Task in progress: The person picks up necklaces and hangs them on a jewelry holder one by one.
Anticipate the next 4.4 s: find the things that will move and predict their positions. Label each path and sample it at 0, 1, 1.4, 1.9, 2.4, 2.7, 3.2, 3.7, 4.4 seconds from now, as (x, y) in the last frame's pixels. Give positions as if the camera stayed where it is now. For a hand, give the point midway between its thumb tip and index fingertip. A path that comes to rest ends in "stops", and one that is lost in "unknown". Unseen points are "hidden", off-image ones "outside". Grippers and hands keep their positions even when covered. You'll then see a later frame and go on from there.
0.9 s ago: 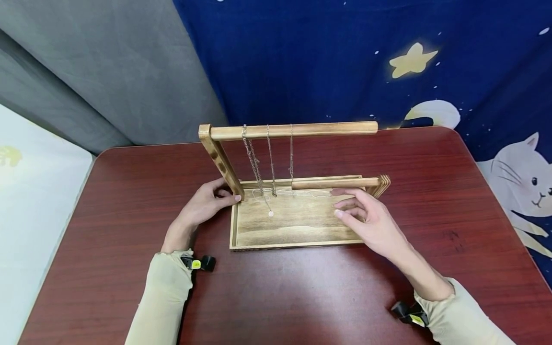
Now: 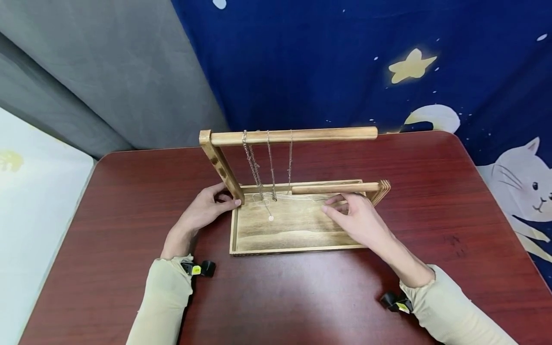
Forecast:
right hand: (320, 205) (319, 203) (317, 205) (315, 204) (317, 205) (312, 205) (316, 204) (308, 202) (304, 200)

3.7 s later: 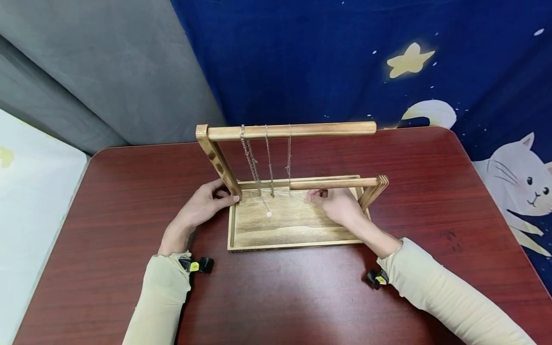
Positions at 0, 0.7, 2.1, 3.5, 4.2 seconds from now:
thin silver snake-chain necklace: (293, 196) (295, 196) (297, 215) (314, 219) (339, 214)
right hand: (306, 199) (302, 196) (301, 206) (315, 209) (337, 190)

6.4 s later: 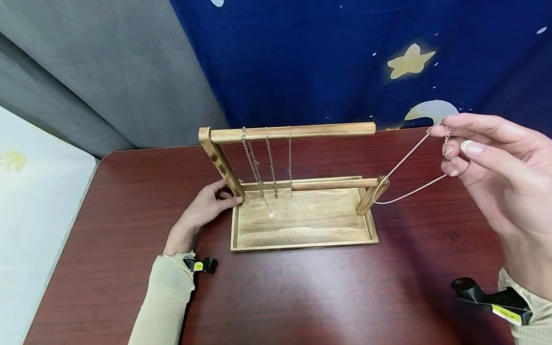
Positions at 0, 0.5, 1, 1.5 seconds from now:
thin silver snake-chain necklace: (417, 170) (429, 158) (423, 143) (403, 125)
right hand: (452, 133) (472, 112) (465, 92) (433, 82)

